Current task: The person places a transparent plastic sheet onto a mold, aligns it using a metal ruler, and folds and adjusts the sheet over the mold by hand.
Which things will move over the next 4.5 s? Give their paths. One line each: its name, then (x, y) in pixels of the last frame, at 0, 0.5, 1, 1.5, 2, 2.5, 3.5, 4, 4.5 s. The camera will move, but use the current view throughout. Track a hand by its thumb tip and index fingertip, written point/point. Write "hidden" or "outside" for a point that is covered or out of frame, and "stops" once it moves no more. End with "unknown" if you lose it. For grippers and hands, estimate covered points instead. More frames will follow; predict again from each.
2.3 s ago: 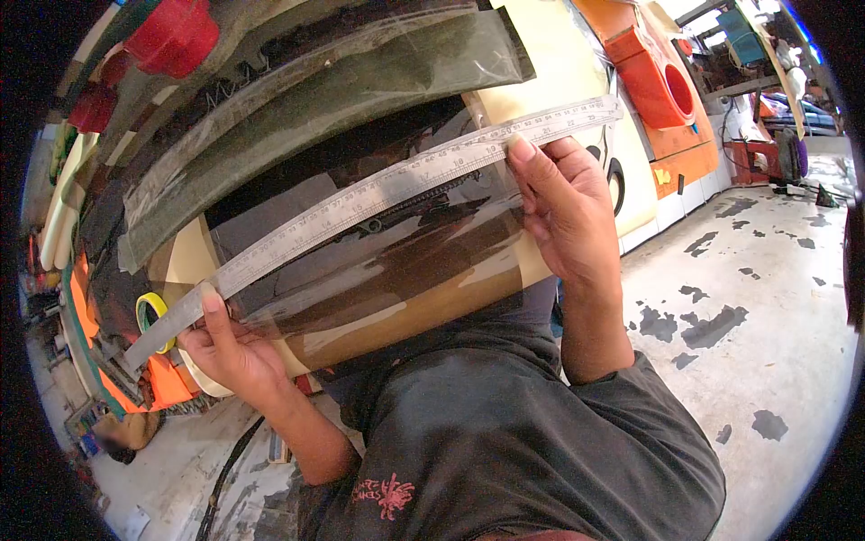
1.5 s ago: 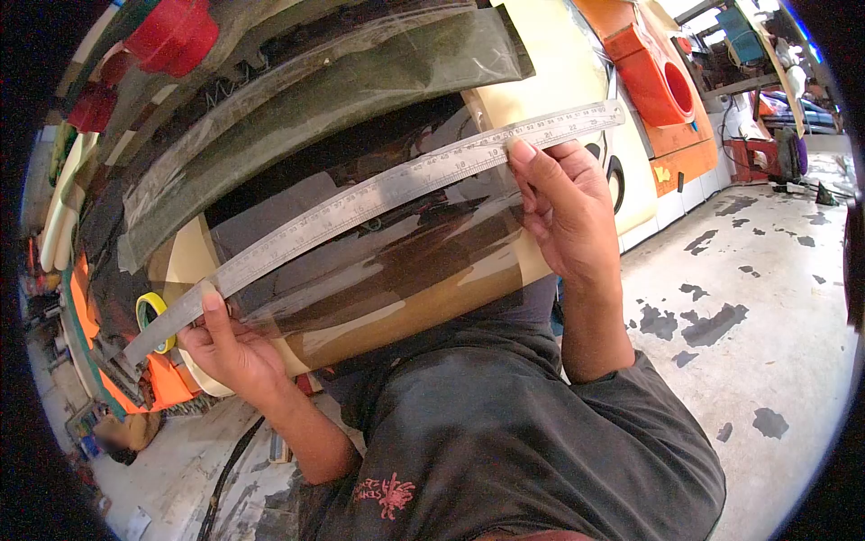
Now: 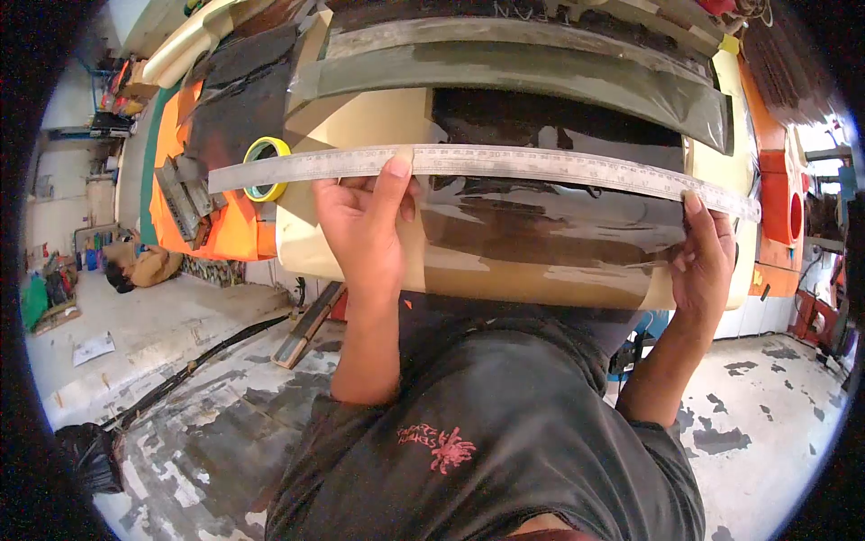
long metal ruler: (484, 161) (479, 158) (477, 159) (475, 161) (478, 163) (549, 167) (479, 306) (408, 327) (432, 288)
tinted transparent plastic sheet: (547, 233) (549, 234) (548, 235) (547, 235) (546, 235) (550, 235) (577, 237) (582, 243) (568, 237)
left hand: (399, 159)/(368, 154) (400, 154)/(372, 149) (398, 152)/(373, 150) (400, 157)/(371, 154) (400, 160)/(372, 155) (399, 159)/(373, 159) (242, 238)/(266, 254) (267, 227)/(288, 226) (345, 190)/(364, 193)
right hand: (698, 198)/(690, 186) (698, 192)/(694, 196) (698, 189)/(694, 194) (700, 190)/(695, 195) (698, 191)/(694, 192) (698, 196)/(686, 189) (797, 299)/(756, 284) (706, 199)/(688, 210) (701, 193)/(688, 207)

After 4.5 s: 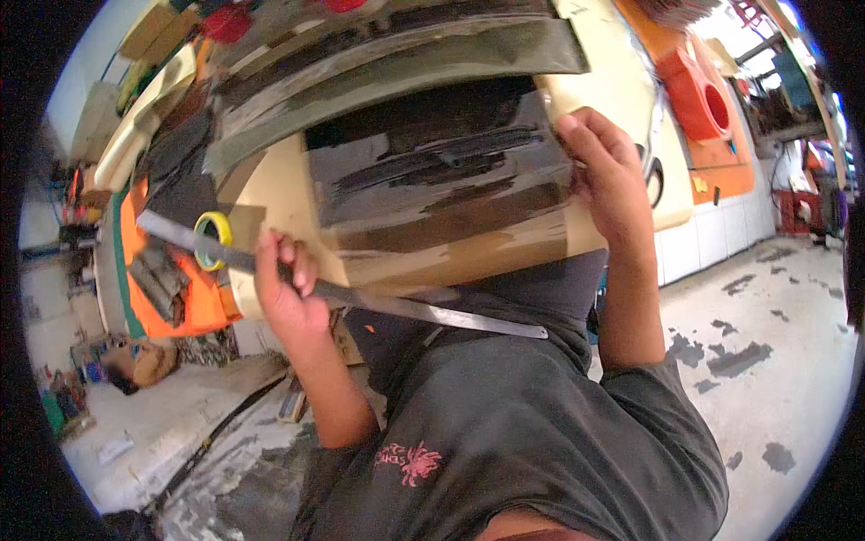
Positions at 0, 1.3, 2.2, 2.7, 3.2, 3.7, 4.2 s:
long metal ruler: (335, 293) (189, 267) (180, 257) stops
left hand: (260, 237)/(277, 236) (135, 200)/(133, 193) (195, 188)/(208, 187) (301, 180)/(309, 197) (305, 183)/(308, 198) (304, 185)/(310, 199) (304, 185)/(319, 201)
right hand: (568, 120)/(564, 140) (586, 117)/(575, 141) (582, 116)/(571, 142) (575, 120)/(564, 139) (571, 121)/(563, 141) stops

